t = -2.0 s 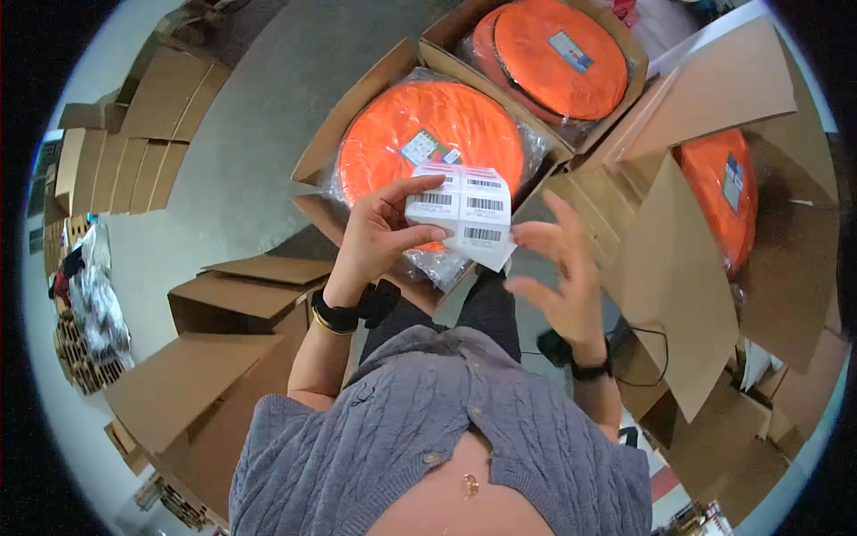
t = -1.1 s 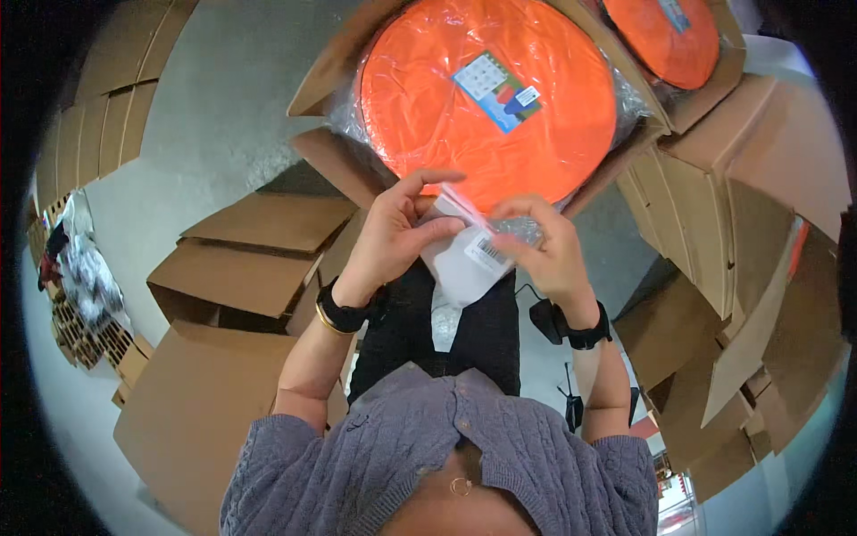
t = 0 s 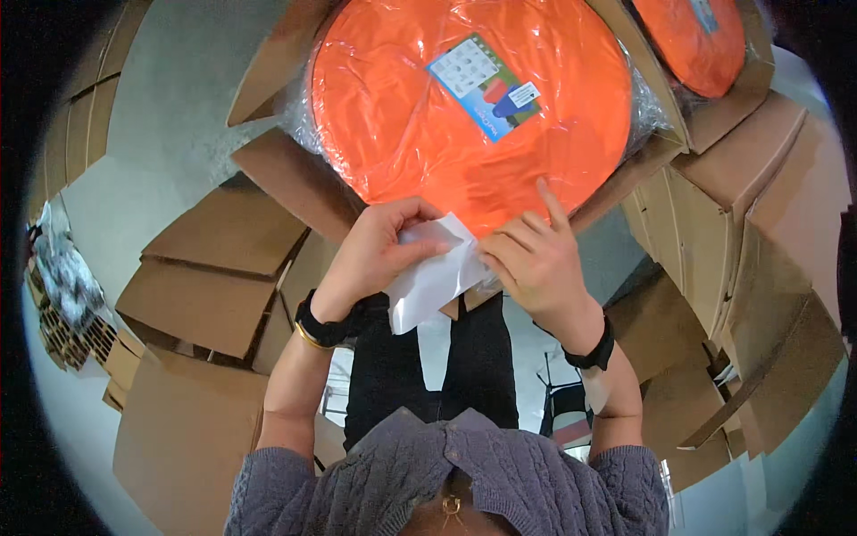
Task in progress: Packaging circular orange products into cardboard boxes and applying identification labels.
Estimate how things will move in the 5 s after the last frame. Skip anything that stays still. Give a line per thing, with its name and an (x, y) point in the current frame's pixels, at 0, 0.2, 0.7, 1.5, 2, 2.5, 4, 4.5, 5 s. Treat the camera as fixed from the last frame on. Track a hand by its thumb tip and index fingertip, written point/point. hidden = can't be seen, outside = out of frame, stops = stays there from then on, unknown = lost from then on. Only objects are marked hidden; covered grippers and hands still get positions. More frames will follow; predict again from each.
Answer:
white barcode label sheet: (435, 268) (421, 243) (446, 195) (382, 210) (344, 221) (385, 228) (354, 386) (607, 471) (711, 494)
round orange product in plastic bag: (471, 91) (471, 91) (471, 91) (471, 91) (486, 95) (565, 181) outside (829, 332) (805, 323)
small barcode sticker: (498, 180) (498, 153) (498, 111) (505, 109) (505, 117) (606, 205) hidden hidden hidden
left hand: (441, 251)/(443, 223) (408, 227)/(404, 169) (446, 181)/(488, 128) (367, 219)/(363, 169) (326, 229)/(320, 172) (350, 251)/(351, 182) unknown
right hand: (490, 259)/(490, 248) (503, 243)/(505, 234) (508, 109)/(510, 110) (487, 250)/(474, 254) (459, 224)/(464, 220) (593, 299)/(590, 285) unknown

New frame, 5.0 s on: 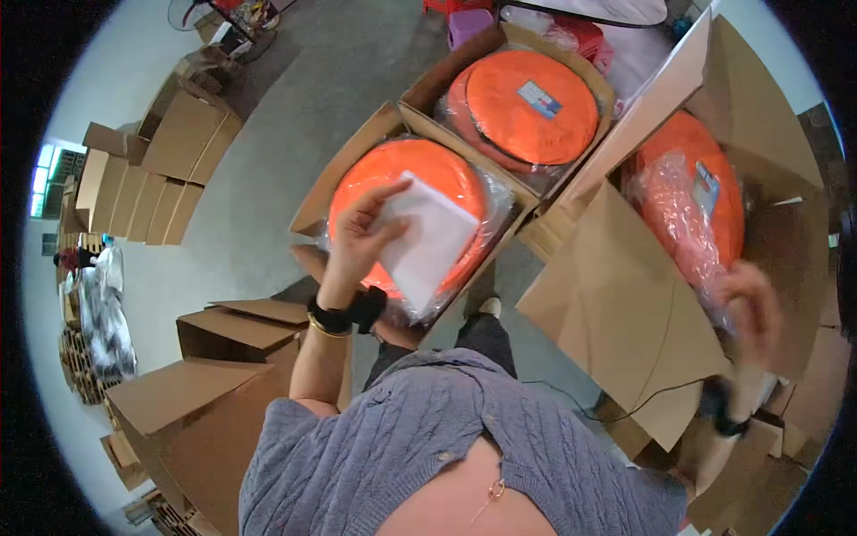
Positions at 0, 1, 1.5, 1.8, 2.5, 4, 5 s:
white barcode label sheet: (426, 239) (345, 258) (375, 271) (379, 271) (361, 268) (327, 254) (336, 210)
round orange product in plastic bag: (402, 208) (402, 208) (402, 208) (402, 208) (402, 208) (404, 222) (420, 239)
small barcode sticker: hidden (337, 259) (368, 247) (381, 242) (401, 234) (408, 237) (445, 258)
left hand: (405, 226)/(405, 186) (332, 267)/(333, 237) (375, 281)/(379, 275) (381, 283)/(383, 278) (338, 265)/(353, 280) (294, 252)/(304, 254) (322, 201)/(328, 200)
right hand: (731, 308)/(735, 274) (359, 279)/(370, 252) (376, 268)/(372, 257) (383, 273)/(384, 265) (406, 228)/(410, 230) (380, 287)/(370, 294) (444, 317)/(442, 317)

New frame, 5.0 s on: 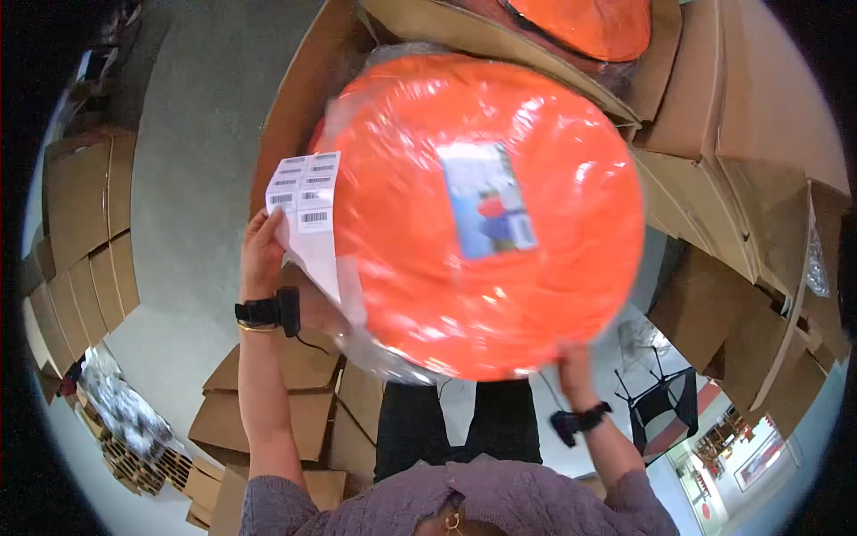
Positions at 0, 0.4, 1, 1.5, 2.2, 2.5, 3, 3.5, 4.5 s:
white barcode label sheet: (307, 214) (422, 168) (427, 280) (592, 385) (668, 417) (676, 328) (675, 314) (686, 324) (663, 338)
round orange product in plastic bag: (482, 217) (541, 218) (613, 294) hidden hidden hidden hidden (827, 171) hidden
small barcode sticker: (522, 232) (581, 243) (728, 399) hidden hidden hidden hidden (825, 157) hidden
left hand: (275, 210)/(285, 201) (400, 172)/(405, 169) (415, 296)/(422, 287) (507, 437)/(545, 387) (636, 467)/(651, 430) (639, 394)/(649, 362) (652, 375)/(656, 346) (667, 379)/(669, 356) (646, 398)/(644, 373)
right hand: (557, 334)/(548, 329) (584, 337)/(580, 329) (653, 461)/(665, 426) unknown

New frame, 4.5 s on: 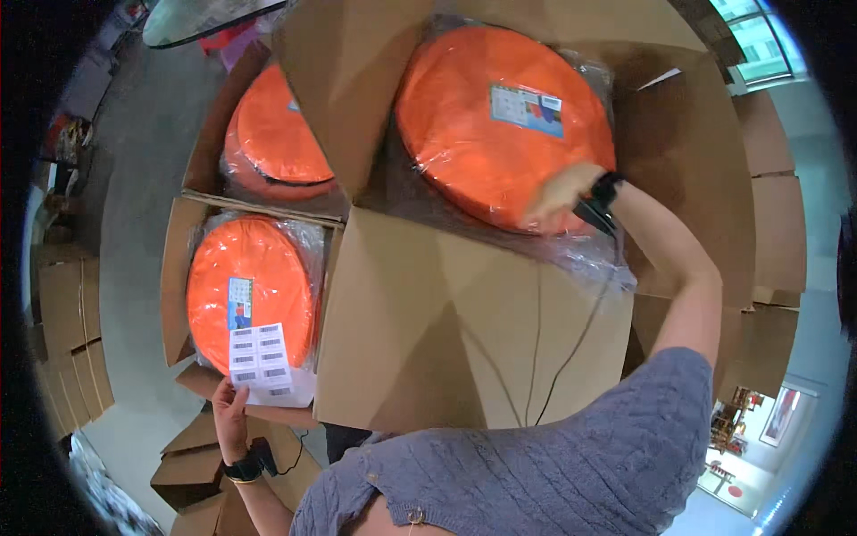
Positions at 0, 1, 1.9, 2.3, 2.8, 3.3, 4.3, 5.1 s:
white barcode label sheet: (264, 363) (237, 388) (219, 402) (231, 399) (231, 404) (219, 402) (203, 395) (138, 392)
round orange product in plastic bag: (505, 127) (484, 177) stops
round orange product in plastic bag: (250, 295) (250, 295) (250, 295) (250, 295) (250, 295) (257, 305) (318, 298) (275, 462)
small barcode sticker: (550, 103) (393, 248) hidden hidden hidden hidden hidden hidden
small barcode sticker: hidden (263, 402) (224, 398) (260, 326) (262, 321) (266, 320) (335, 309) (198, 440)
left hand: (243, 388)/(245, 377) (239, 409)/(230, 384) (220, 408)/(220, 396) (230, 413)/(229, 408) (231, 420)/(230, 416) (219, 419)/(219, 415) (202, 413)/(201, 409) (135, 403)/(135, 397)
right hand: (536, 224)/(535, 231) (441, 525)/(417, 486) (227, 394)/(223, 391) (263, 327)/(267, 329) (262, 324)/(267, 325) (284, 364)/(292, 373) (357, 368)/(363, 362) outside

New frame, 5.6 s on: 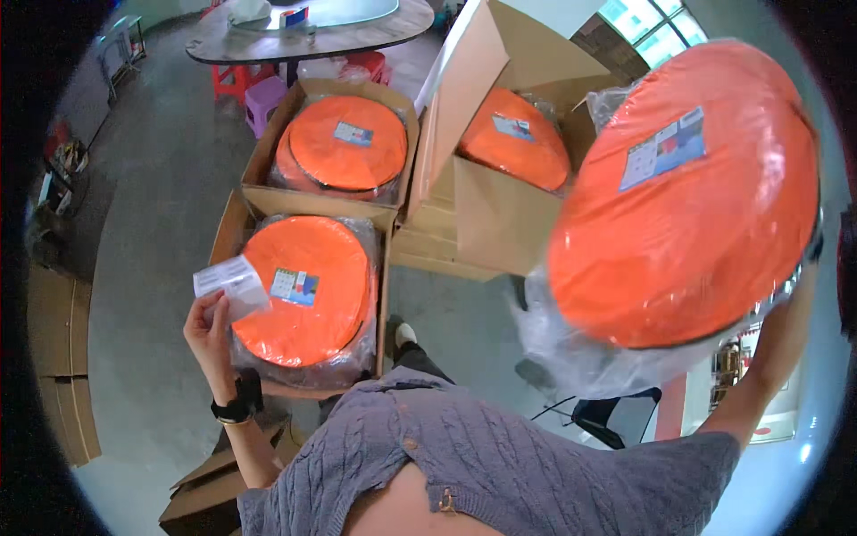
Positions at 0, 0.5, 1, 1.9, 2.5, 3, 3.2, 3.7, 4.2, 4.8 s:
white barcode label sheet: (232, 288) (301, 259) (385, 211) (276, 325) (296, 385) (303, 382) (297, 381) (297, 382) (292, 377) (266, 376)
round orange product in plastic bag: (683, 196) (595, 112) (517, 144) stops
small barcode sticker: (691, 118) (598, 70) hidden hidden hidden hidden hidden hidden hidden hidden
small barcode sticker: hidden hidden hidden hidden (318, 294) (311, 298) (305, 298) (306, 297) (308, 297) (301, 295)
left hand: (223, 299)/(222, 294) (286, 263)/(281, 258) (381, 232)/(366, 209) (298, 346)/(284, 334) (311, 409)/(292, 405) (313, 403)/(298, 401) (304, 400)/(291, 399) (301, 401)/(290, 399) (291, 399)/(279, 397) (263, 395)/(252, 397)
right hand: (804, 180)/(783, 150) (672, 69)/(658, 67) (597, 140)/(591, 133) (299, 333)/(297, 322) (320, 293)/(322, 295) (313, 299)/(314, 299) (308, 299)/(309, 300) (307, 297)/(310, 300) (315, 353)/(319, 360) (313, 361)/(314, 365)

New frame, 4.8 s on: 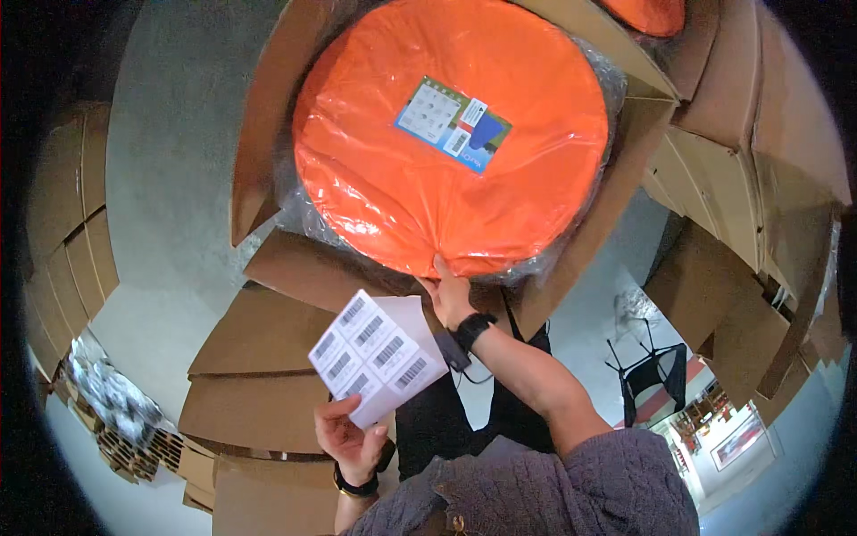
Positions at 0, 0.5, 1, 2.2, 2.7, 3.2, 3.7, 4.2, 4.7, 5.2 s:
white barcode label sheet: (378, 356) (356, 368) (268, 393) outside hidden hidden outside (495, 433) (401, 347) (389, 336)
round orange product in plastic bag: (450, 134) (553, 172) (552, 183) hidden hidden (839, 221) (839, 221) (839, 221) hidden hidden
small barcode sticker: (457, 141) (573, 182) hidden hidden hidden hidden hidden hidden hidden hidden
small barcode sticker: hidden hidden hidden hidden hidden hidden outside (560, 282) (464, 164) (449, 156)
left hand: (381, 425)/(347, 401) (356, 457)/(316, 421) (264, 450)/(234, 425) unknown
right hand: (440, 257)/(436, 255) (618, 297)/(610, 286) (600, 317)/(594, 292) unknown

